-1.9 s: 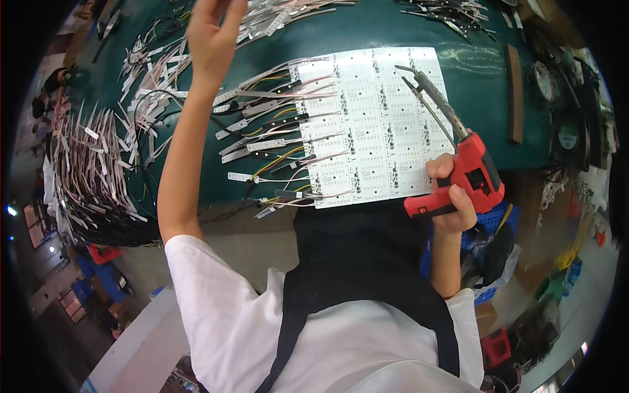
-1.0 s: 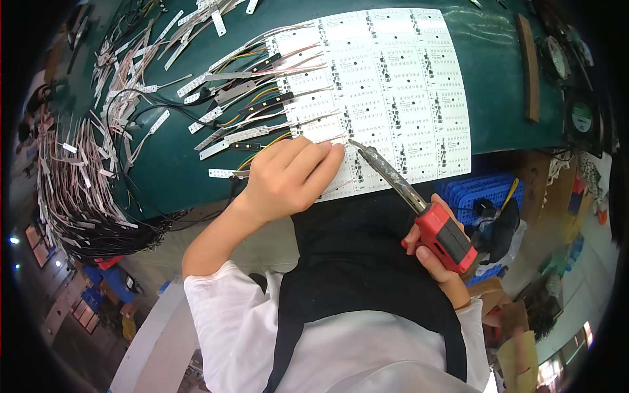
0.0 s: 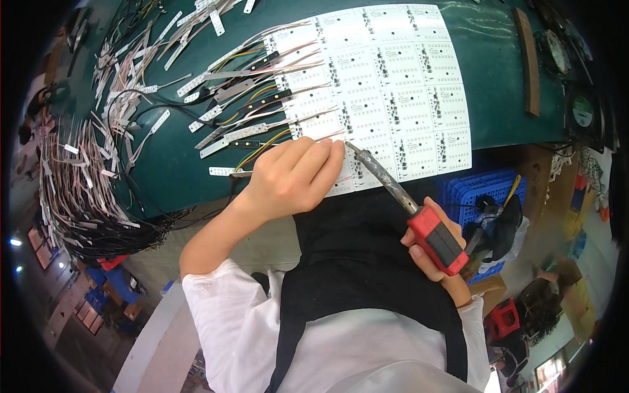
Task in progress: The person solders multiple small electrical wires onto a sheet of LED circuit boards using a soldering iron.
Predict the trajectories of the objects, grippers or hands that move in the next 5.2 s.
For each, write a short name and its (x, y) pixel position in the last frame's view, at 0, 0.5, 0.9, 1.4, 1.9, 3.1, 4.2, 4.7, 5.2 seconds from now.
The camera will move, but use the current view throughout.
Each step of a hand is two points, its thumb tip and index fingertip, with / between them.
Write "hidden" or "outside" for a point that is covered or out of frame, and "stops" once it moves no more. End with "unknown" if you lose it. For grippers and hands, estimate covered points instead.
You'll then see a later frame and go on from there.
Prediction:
red soldering gun: (431, 232) (467, 220) (482, 181) (480, 178) (482, 171) (478, 186) (419, 187) (427, 193) (418, 192)
LED strip with pink leads: (243, 174) (242, 174) (229, 168) hidden hidden hidden hidden hidden hidden
LED strip with pink leads: hidden hidden hidden hidden outside (210, 70) (218, 73) stops
left hand: (320, 158)/(339, 141) (323, 155)/(332, 146) (309, 155)/(325, 144) (287, 83)/(288, 77) outside (286, 91)/(279, 82) (312, 97)/(307, 93) stops
right hand: (413, 244)/(420, 198) (442, 241)/(461, 175) (462, 206)/(471, 132) (458, 198)/(470, 132) (460, 190)/(472, 128) (451, 210)/(471, 137) (399, 204)/(407, 153) (403, 208)/(413, 157) (397, 206)/(407, 156)

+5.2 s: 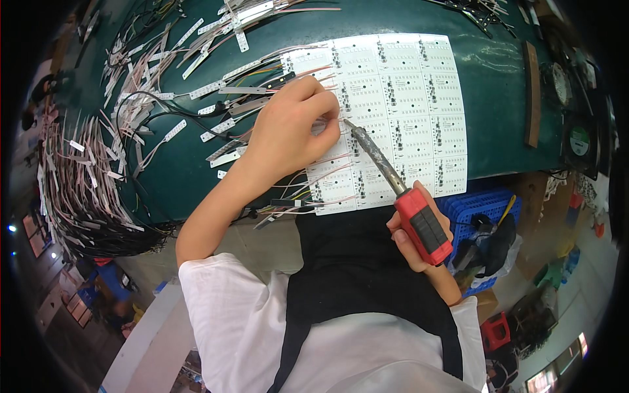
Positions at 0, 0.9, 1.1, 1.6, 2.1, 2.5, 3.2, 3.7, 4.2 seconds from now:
red soldering gun: (420, 216) (466, 199) (465, 201) (465, 240) (435, 253) (431, 252) (435, 254) (425, 251) (461, 244)
LED strip with pink leads: (242, 41) (245, 38) (237, 31) (235, 149) (255, 176) (256, 175) (256, 174) (255, 173) (253, 181)
left hand: (332, 122)/(328, 118) outside outside (320, 157)/(332, 149) (331, 181)/(343, 177) (333, 182)/(343, 177) (332, 183)/(341, 179) (335, 176)/(337, 176) (334, 171)/(335, 167)
right hand: (400, 228)/(412, 183) (441, 219)/(456, 162) (441, 220)/(461, 164) (442, 261)/(458, 198) (417, 266)/(425, 219) (413, 265)/(419, 220) (416, 265)/(424, 220) (409, 261)/(419, 219) (433, 258)/(456, 204)

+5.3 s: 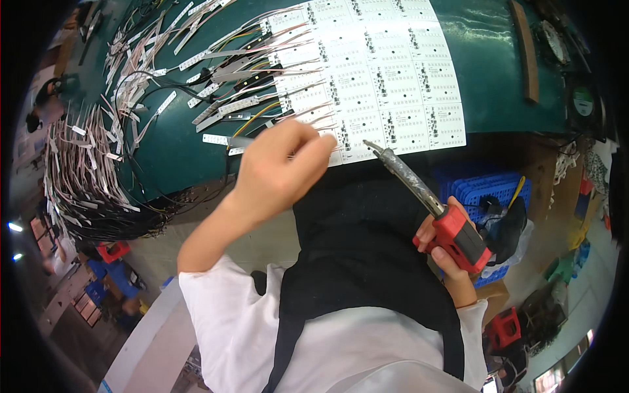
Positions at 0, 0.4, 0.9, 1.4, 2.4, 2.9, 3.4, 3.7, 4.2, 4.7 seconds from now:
red soldering gun: (456, 233) (439, 236) (433, 237) (433, 239) (600, 218) (561, 138) (569, 136) (566, 150) (548, 155) (502, 105)
LED strip with pink leads: (236, 151) (260, 157) (262, 157) (263, 158) (238, 177) hidden hidden hidden hidden hidden
black cable with yellow lead: hidden hidden hidden hidden hidden outside (100, 5) hidden (165, 82) (179, 86)
left hand: (320, 147)/(331, 136) (324, 163)/(335, 157) (324, 166)/(330, 160) (324, 167)/(329, 163) (316, 190)/(312, 188) outside unknown
right hand: (435, 249)/(446, 193) (422, 251)/(425, 202) (417, 250)/(421, 204) (417, 252)/(422, 206) (576, 228)/(601, 152) (556, 162)/(542, 106) (557, 155)/(552, 113) (556, 160)/(548, 115) (542, 179)/(533, 124) (493, 136)/(472, 94)

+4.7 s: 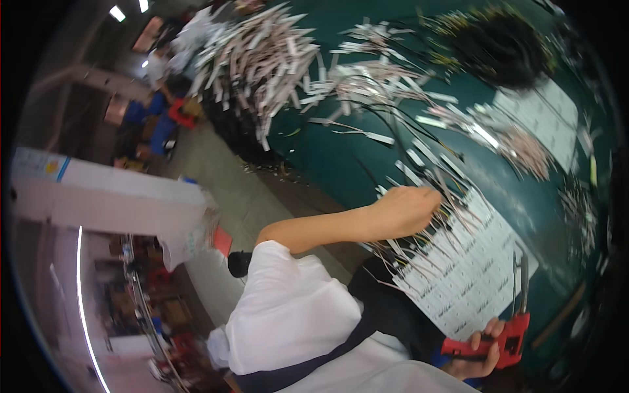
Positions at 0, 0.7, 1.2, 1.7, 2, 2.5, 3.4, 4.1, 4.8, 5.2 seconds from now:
red soldering gun: (514, 336) (510, 318) (493, 309) (482, 307) (479, 308) (492, 314) (482, 309) (483, 307) (487, 303) (483, 300)
black cable with yellow lead: (405, 147) (402, 165) (393, 157) stops
left hand: (428, 216)/(431, 207) (491, 201)/(496, 195) (475, 210)/(477, 208) (474, 212)/(476, 209) (475, 213)/(476, 209) (473, 214)/(475, 210) (476, 212)/(477, 208) stops
right hand: (495, 346)/(508, 318) (492, 327)/(504, 300) (474, 311)/(488, 290) (459, 306)/(479, 286) (457, 306)/(476, 290) (469, 313)/(495, 292) (458, 308)/(482, 288) (458, 306)/(479, 286) (462, 303)/(486, 283) (459, 299)/(484, 280)

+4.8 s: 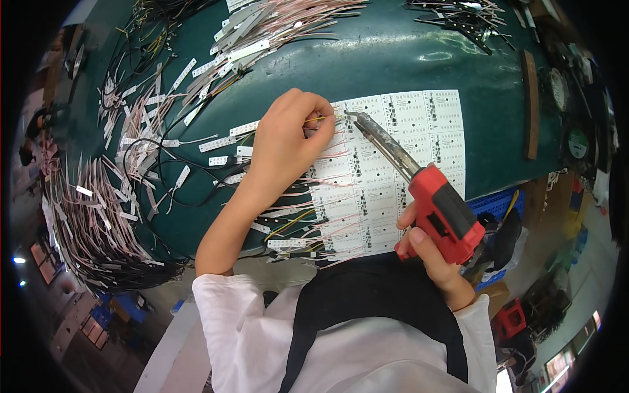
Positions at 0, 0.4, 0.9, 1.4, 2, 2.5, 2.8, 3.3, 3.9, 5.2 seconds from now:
red soldering gun: (439, 202) (433, 199) (446, 201) (486, 165) (486, 163) (510, 211) (503, 234) (464, 237) (431, 228) (431, 230)
black cable with yellow lead: (212, 177) (211, 175) (209, 170) (186, 160) stops
black cable with yellow lead: hidden hidden hidden hidden (41, 111) (177, 148) (196, 235) (204, 234) (203, 225) (204, 227)
left hand: (327, 121)/(325, 116) (327, 121)/(321, 117) (328, 120)/(322, 118) (272, 54)/(267, 46) unknown
right hand: (409, 233)/(418, 180) (404, 227)/(413, 175) (417, 229)/(418, 185) (478, 187)/(465, 148) (474, 184)/(461, 147) (495, 234)/(490, 198) (486, 259)/(494, 199) (443, 262)/(455, 196) (405, 248)/(416, 197) (405, 247)/(415, 200)

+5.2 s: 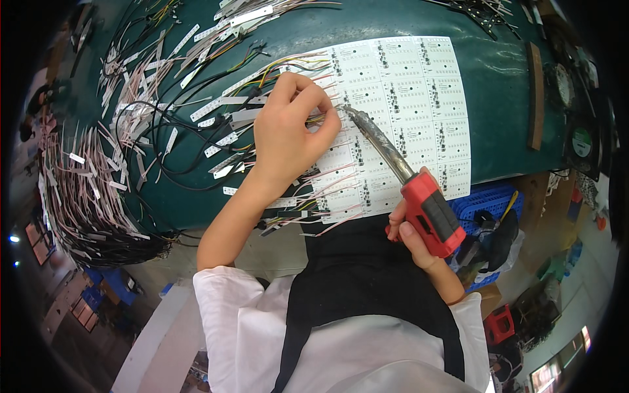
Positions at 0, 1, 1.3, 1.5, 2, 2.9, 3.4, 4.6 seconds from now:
red soldering gun: (429, 204) (424, 208) (429, 209) (432, 206) (424, 203) (471, 197) (480, 200) (455, 231)
black cable with yellow lead: hidden hidden hidden hidden hidden outside outside (223, 171)
left hand: (330, 113)/(323, 110) (332, 117)/(325, 113) (329, 114)/(323, 112) (331, 115)/(326, 112) (332, 111)/(327, 105) outside unknown
right hand: (401, 222)/(413, 173) (400, 221)/(411, 175) (400, 223)/(412, 176) (407, 219)/(420, 170) (400, 219)/(412, 170) (448, 215)/(447, 180) (459, 214)/(464, 169) (431, 250)/(450, 194)

